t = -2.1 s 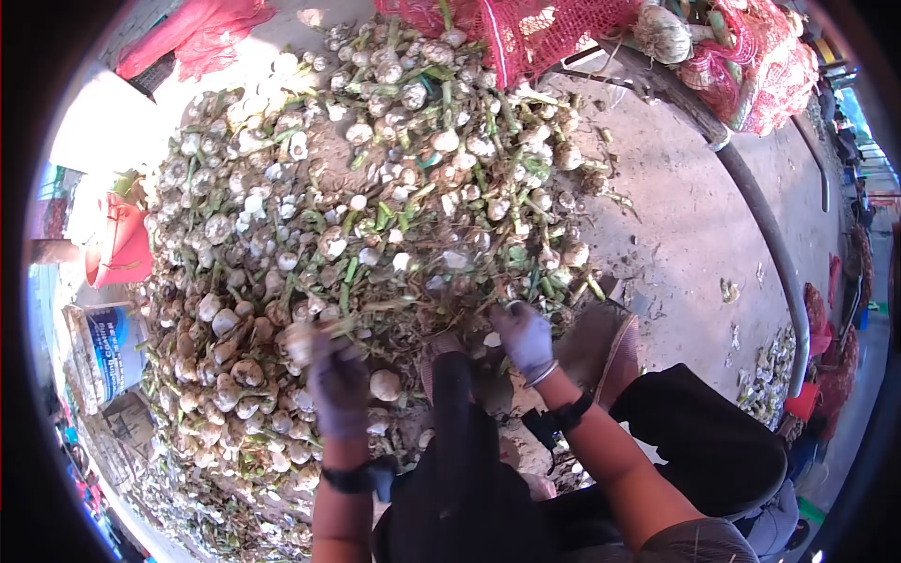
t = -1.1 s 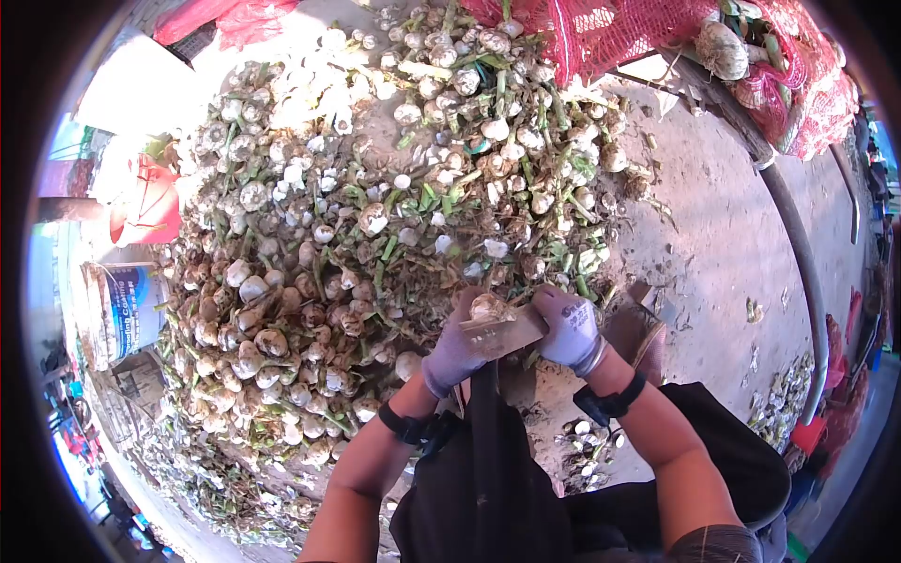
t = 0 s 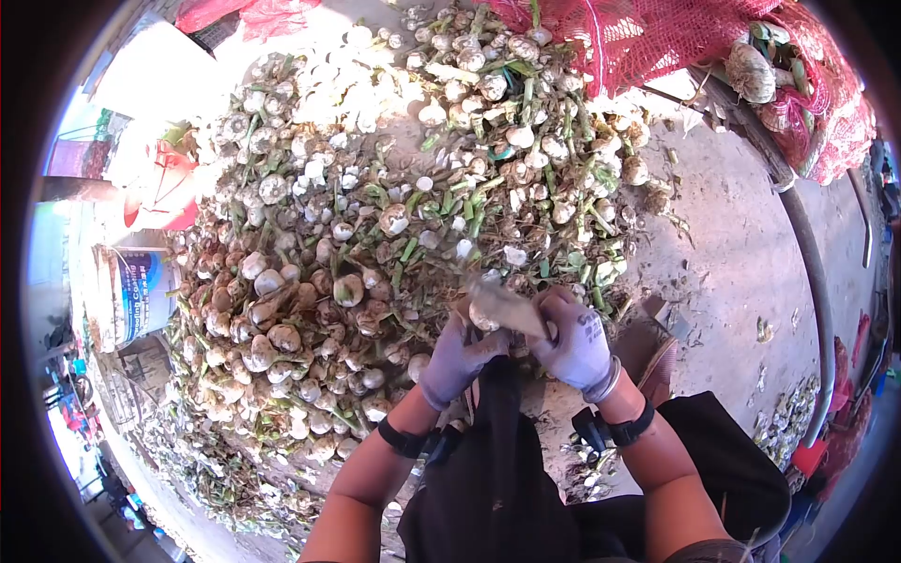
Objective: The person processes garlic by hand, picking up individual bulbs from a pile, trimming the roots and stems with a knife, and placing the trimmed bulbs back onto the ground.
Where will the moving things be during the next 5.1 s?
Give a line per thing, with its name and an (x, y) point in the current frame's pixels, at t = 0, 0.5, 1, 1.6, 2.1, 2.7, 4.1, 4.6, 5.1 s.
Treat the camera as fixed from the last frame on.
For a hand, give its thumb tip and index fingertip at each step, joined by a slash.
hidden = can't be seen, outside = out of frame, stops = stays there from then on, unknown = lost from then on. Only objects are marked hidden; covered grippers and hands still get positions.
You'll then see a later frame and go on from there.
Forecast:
cleaver knife: (512, 311) (563, 278) (485, 291) (573, 210) (597, 178) (542, 275) (528, 291) (520, 306) (823, 245)
garlic bulb: (484, 311) (472, 319) (427, 299) hidden hidden hidden hidden hidden hidden
garlic bulb: hidden hidden hidden hidden hidden (497, 298) (451, 297) hidden hidden
left hand: (501, 342)/(495, 305) (495, 339)/(493, 301) (459, 310)/(460, 292) (463, 294)/(478, 288) (417, 290)/(432, 282) (514, 329)/(509, 285) (479, 308)/(465, 281) (354, 353)/(362, 344) (101, 325)/(114, 301)
right hand: (518, 343)/(530, 315) (560, 308)/(569, 310) (489, 326)/(487, 333) (539, 257)/(548, 251) (595, 214)/(611, 206) (509, 317)/(514, 291) (533, 322)/(534, 321) (528, 346)/(531, 352) (845, 331)/(861, 330)

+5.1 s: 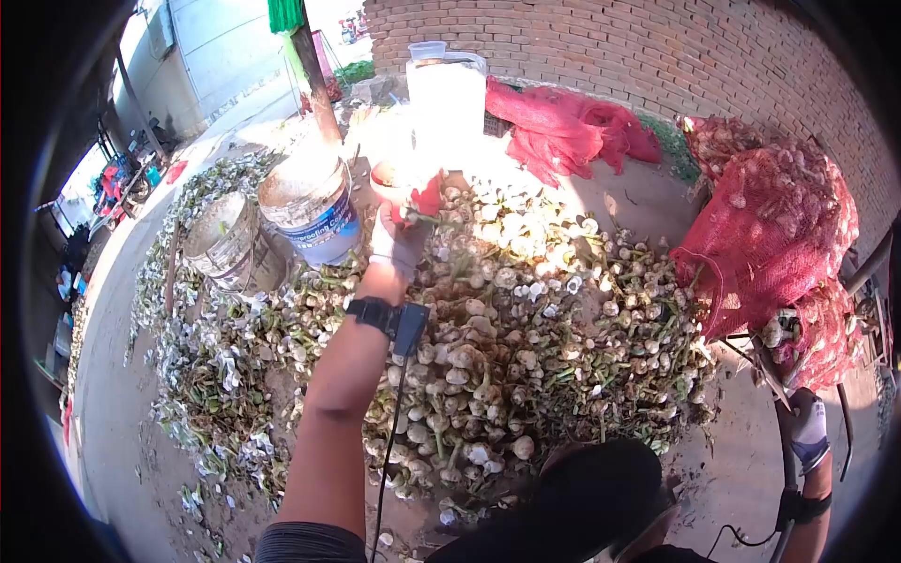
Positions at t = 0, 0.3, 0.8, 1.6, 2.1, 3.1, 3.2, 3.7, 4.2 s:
cleaver knife: (773, 380) (818, 470) (680, 436) (688, 422) (704, 455) (650, 408) (645, 413) (649, 402) (635, 372)
garlic bulb: hidden hidden hidden hidden hidden (651, 391) (651, 392) (623, 394) hidden
left hand: (403, 218)/(414, 221) (471, 245)/(493, 259) (604, 299)/(611, 290) (666, 412)/(669, 412) (638, 421)/(640, 421) (665, 403)/(650, 384) (665, 396)/(651, 388) (638, 396)/(630, 391) (629, 390)/(611, 370)
right hand: (785, 413)/(793, 412) (829, 482)/(836, 475) (697, 442)/(703, 436) (699, 423)/(700, 415) (709, 469)/(712, 457) (669, 413)/(674, 394) (663, 417)/(666, 399) (646, 420)/(643, 427) (633, 392)/(632, 388)

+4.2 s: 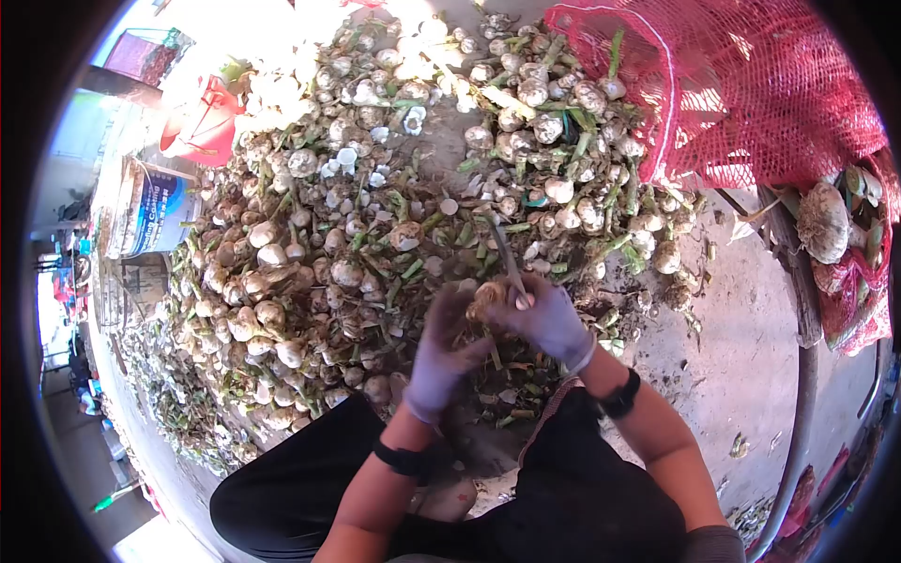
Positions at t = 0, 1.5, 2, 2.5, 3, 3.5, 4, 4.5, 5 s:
cleaver knife: (508, 263) (531, 341) (520, 357) (504, 300) (494, 324) (488, 381) (546, 306) (550, 211) (498, 365)
garlic bulb: hidden (497, 318) (493, 347) (285, 339) hidden hidden hidden hidden hidden
garlic bulb: hidden (477, 310) (477, 310) (477, 310) (477, 337) (496, 342) (468, 318) hidden hidden
left hand: (469, 329)/(441, 283) (511, 337)/(514, 314) (514, 375)/(509, 347) (308, 317)/(317, 311) (487, 365)/(484, 324) (513, 358)/(511, 328) (494, 323)/(487, 312) (402, 311)/(408, 289) (519, 340)/(509, 310)
right hand: (502, 311)/(510, 293) (537, 347)/(545, 322) (543, 357)/(548, 339) (497, 333)/(503, 335) (496, 360)/(503, 339) (533, 381)/(538, 350) (542, 338)/(545, 343) (584, 233)/(590, 223) (551, 363)/(550, 330)

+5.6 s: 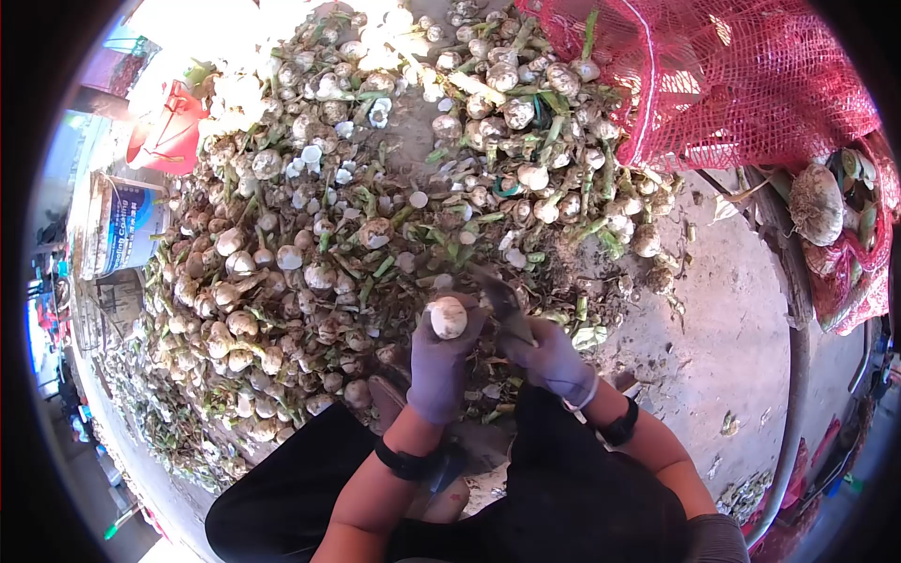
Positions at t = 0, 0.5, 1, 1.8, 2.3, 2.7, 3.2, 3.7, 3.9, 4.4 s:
cleaver knife: (504, 304) (492, 310) (460, 375) (499, 299) (503, 212) (516, 328) (499, 360) (491, 300) (492, 258) (491, 315)
garlic bulb: hidden (555, 256) (452, 331) (428, 312) hidden hidden hidden hidden hidden hidden
garlic bulb: hidden hidden hidden hidden hidden (457, 320) (483, 338) (434, 312) (264, 337) hidden
left hand: (472, 316)/(462, 302) (437, 312)/(453, 309) (441, 322)/(473, 315) (471, 315)/(461, 302) (356, 307)/(354, 290) (484, 342)/(458, 291) (507, 367)/(492, 327) (461, 308)/(453, 294) (280, 326)/(286, 311) (496, 335)/(484, 292)
right hand: (506, 336)/(507, 341) (521, 325)/(524, 301) (511, 361)/(506, 327) (495, 336)/(494, 347) (536, 234)/(540, 214) (507, 322)/(507, 314) (528, 344)/(534, 321) (488, 337)/(489, 339) (506, 285)/(522, 278) (501, 337)/(506, 312)

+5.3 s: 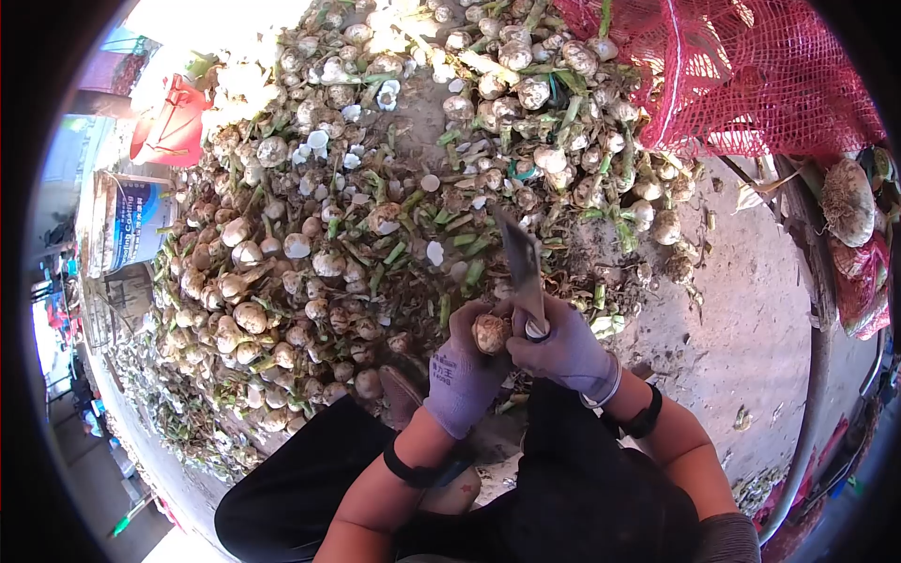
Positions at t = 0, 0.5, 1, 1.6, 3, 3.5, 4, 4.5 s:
cleaver knife: (524, 273) (530, 266) (539, 260) (535, 286) (495, 370) (509, 358) (515, 288) (503, 255)
garlic bulb: hidden hidden hidden hidden (515, 308) (494, 334) (436, 299) hidden
garlic bulb: hidden hidden hidden hidden (534, 233) (534, 233) (534, 233) (527, 252)
left hand: (508, 346)/(482, 306) (511, 351)/(489, 296) (528, 361)/(510, 306) (518, 368)/(500, 320) (518, 345)/(507, 288) (512, 360)/(511, 323) (473, 303)/(458, 284) (387, 302)/(401, 285)
right hand: (509, 347)/(514, 326) (515, 344)/(522, 331) (549, 308)/(559, 288) (565, 310)/(572, 299) (543, 353)/(547, 320) (537, 353)/(540, 326) (519, 329)/(521, 334) (519, 296)/(531, 277)

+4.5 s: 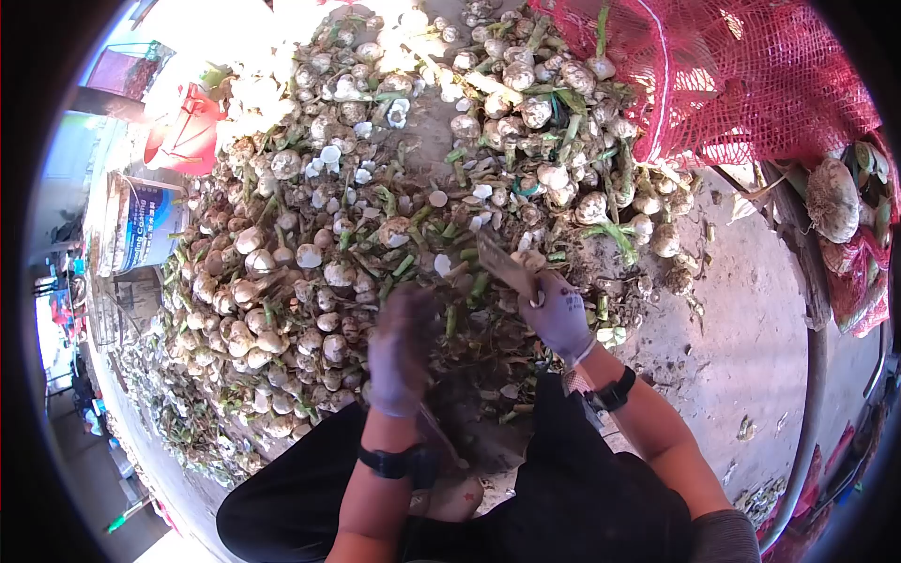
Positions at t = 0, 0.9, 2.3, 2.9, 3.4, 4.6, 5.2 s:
cleaver knife: (507, 267) (516, 346) (543, 319) (517, 353) (533, 294) (549, 336) (568, 287)
garlic bulb: (529, 263) (495, 333) hidden hidden hidden hidden hidden
garlic bulb with green stem: (593, 207) (593, 207) (496, 299) (492, 331) (458, 294) hidden hidden
garlic bulb with green stem: (641, 229) (641, 229) (641, 229) (641, 229) (641, 229) (527, 310) (509, 342)
left hand: (397, 309)/(410, 294) (516, 360)/(503, 324) (508, 308)/(513, 290) (519, 361)/(507, 317) (491, 301)/(471, 271) (540, 359)/(519, 293) (526, 370)/(516, 321)
right hand: (523, 306)/(534, 289) (536, 348)/(541, 328) (540, 345)/(548, 322) (542, 347)/(546, 331) (534, 324)/(532, 337) (569, 336)/(572, 321) (575, 315)/(582, 307)

